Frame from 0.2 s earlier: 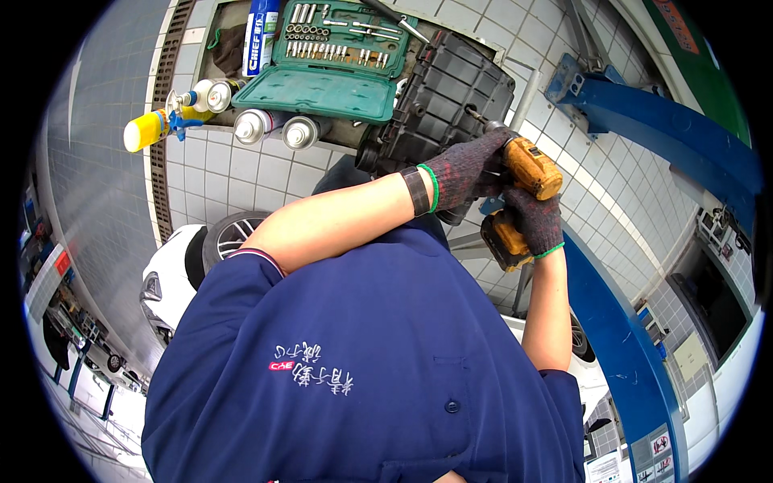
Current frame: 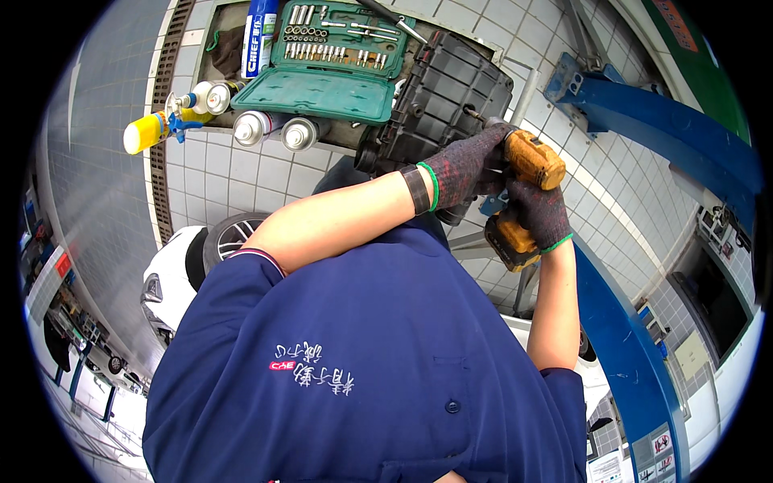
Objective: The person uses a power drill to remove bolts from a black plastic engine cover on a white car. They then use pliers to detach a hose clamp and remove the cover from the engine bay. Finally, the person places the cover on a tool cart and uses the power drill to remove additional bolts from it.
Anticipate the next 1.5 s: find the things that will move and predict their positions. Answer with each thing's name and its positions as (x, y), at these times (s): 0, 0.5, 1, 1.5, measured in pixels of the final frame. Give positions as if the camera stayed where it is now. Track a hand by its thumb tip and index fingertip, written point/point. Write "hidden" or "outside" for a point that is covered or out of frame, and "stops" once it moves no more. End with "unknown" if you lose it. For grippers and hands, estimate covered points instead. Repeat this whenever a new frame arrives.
yellow and black cordless power drill: (528, 187) (535, 179) (535, 181) (326, 36)
left hand: (506, 135)/(519, 141) (506, 125)/(524, 139) (502, 143)/(518, 136) (272, 151)/(305, 143)
right hand: (509, 186)/(510, 170) (517, 176)/(517, 163) (514, 180)/(515, 152) (310, 44)/(313, 38)

